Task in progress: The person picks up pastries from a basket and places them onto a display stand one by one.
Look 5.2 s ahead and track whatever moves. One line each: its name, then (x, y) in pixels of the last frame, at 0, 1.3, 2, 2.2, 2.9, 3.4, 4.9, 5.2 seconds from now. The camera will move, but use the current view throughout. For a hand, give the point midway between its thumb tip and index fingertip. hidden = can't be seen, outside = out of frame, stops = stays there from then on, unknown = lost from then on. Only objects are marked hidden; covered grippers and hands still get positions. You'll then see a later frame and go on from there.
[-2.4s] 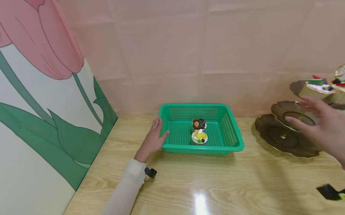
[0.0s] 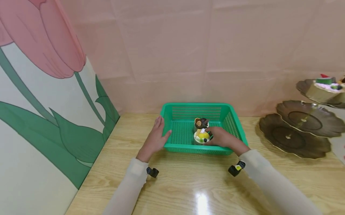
cupcake with yellow fruit topping: (202, 138) (206, 128) (231, 118) (244, 115) (272, 115) (285, 114) (301, 113) (302, 114)
right hand: (210, 138) (216, 128) (240, 119) (253, 116) (282, 115) (295, 115) (308, 116) (309, 118)

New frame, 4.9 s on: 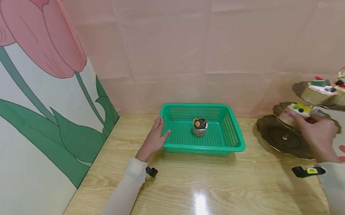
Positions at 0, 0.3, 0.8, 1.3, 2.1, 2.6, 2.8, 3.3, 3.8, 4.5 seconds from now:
right hand: (303, 118) (304, 119) (305, 120) (304, 121) (261, 129) (229, 131) (221, 133) (215, 132) (216, 127) (211, 117)

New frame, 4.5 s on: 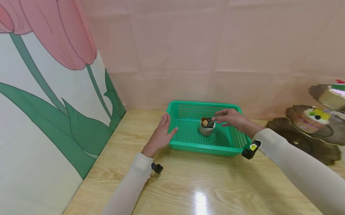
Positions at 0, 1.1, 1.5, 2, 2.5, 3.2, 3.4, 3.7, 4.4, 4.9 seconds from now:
cupcake with chocolate and cookie topping: (207, 127) (206, 126) (206, 127) (207, 126) (211, 127) (220, 132) (225, 132) (234, 134) (262, 139) (280, 142)
right hand: (220, 117) (214, 126) (214, 128) (213, 126) (217, 127) (229, 127) (234, 128) (244, 130) (273, 138) (291, 143)

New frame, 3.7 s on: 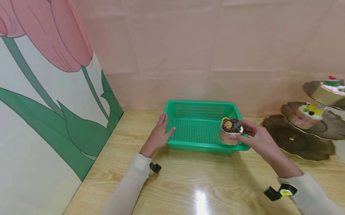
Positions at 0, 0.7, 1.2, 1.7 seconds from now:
cupcake with chocolate and cookie topping: (231, 131) (258, 136) (276, 139) (290, 142)
right hand: (241, 128) (268, 135) (286, 140) (304, 142)

